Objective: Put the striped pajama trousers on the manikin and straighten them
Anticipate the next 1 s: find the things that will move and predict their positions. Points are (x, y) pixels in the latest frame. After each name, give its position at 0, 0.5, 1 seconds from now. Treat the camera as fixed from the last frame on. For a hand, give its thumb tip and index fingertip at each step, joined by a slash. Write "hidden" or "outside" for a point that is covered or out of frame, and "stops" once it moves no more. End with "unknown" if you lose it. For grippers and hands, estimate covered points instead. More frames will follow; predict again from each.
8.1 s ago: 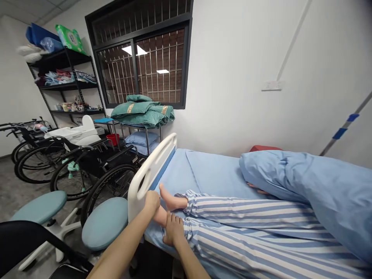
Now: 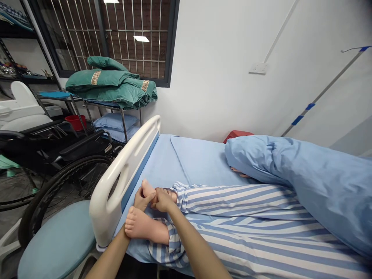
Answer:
left hand: (135, 216)/(135, 214) (137, 216)/(137, 214) (152, 191)/(149, 186)

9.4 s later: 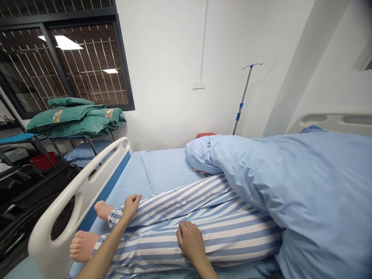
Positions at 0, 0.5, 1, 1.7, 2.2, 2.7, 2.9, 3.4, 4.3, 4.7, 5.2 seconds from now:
blue and white striped pajama trousers: (195, 219) (191, 219) (183, 213) (182, 216) (186, 217) (194, 212) (195, 212) (192, 211) (194, 209) (195, 208) (199, 207)
left hand: (140, 196)/(137, 205) (135, 203)/(135, 206) unknown
right hand: (182, 227)/(181, 232) (166, 213)/(167, 219) (133, 195)/(134, 203) (139, 187)/(142, 193) (145, 187)/(147, 193) (149, 183)/(150, 191) (152, 181)/(152, 188) (153, 180)/(155, 188) (164, 179)/(165, 185) (168, 180)/(171, 186) (178, 174)/(180, 180)

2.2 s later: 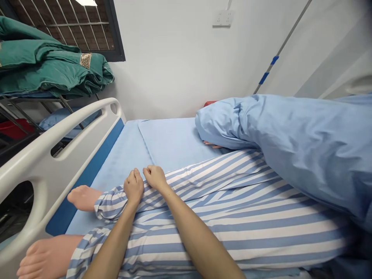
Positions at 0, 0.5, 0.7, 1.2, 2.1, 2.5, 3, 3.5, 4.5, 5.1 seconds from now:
blue and white striped pajama trousers: (206, 208) (219, 201) (217, 200) (215, 199) (216, 196) (218, 195) (226, 194) (221, 201) (222, 204) (227, 210)
left hand: (135, 170)/(140, 176) (144, 154)/(148, 164) (150, 163)/(154, 171) (153, 165)/(156, 172) (168, 161)/(172, 167) (171, 162)/(173, 168) (191, 150)/(192, 157) (185, 157)/(188, 163) (202, 152)/(203, 160) (205, 155)/(204, 162)
right hand: (145, 165)/(148, 175) (150, 161)/(152, 172) (155, 158)/(155, 168) (157, 157)/(160, 168) (172, 155)/(174, 163) (178, 157)/(183, 165) (194, 148)/(195, 157) (191, 149)/(194, 158) (207, 147)/(208, 156) (211, 149)/(217, 158)

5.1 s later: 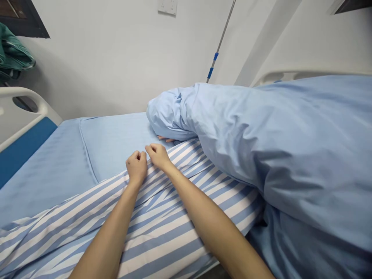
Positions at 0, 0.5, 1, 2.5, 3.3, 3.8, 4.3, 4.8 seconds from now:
blue and white striped pajama trousers: (160, 213) (164, 213) (165, 217) (175, 210) (176, 214) (159, 213) (150, 216) (127, 219)
left hand: (142, 152)/(140, 161) (153, 140)/(154, 148) (157, 144)/(159, 152) (165, 142)/(165, 150) (176, 138)/(176, 145) (140, 151)/(138, 164) (49, 199)/(44, 213) (48, 201)/(57, 205)
right hand: (146, 145)/(153, 153) (157, 136)/(160, 145) (157, 137)/(160, 147) (171, 131)/(172, 141) (180, 126)/(179, 134) (179, 131)/(177, 139) (176, 134)/(176, 142) (96, 152)/(104, 162)

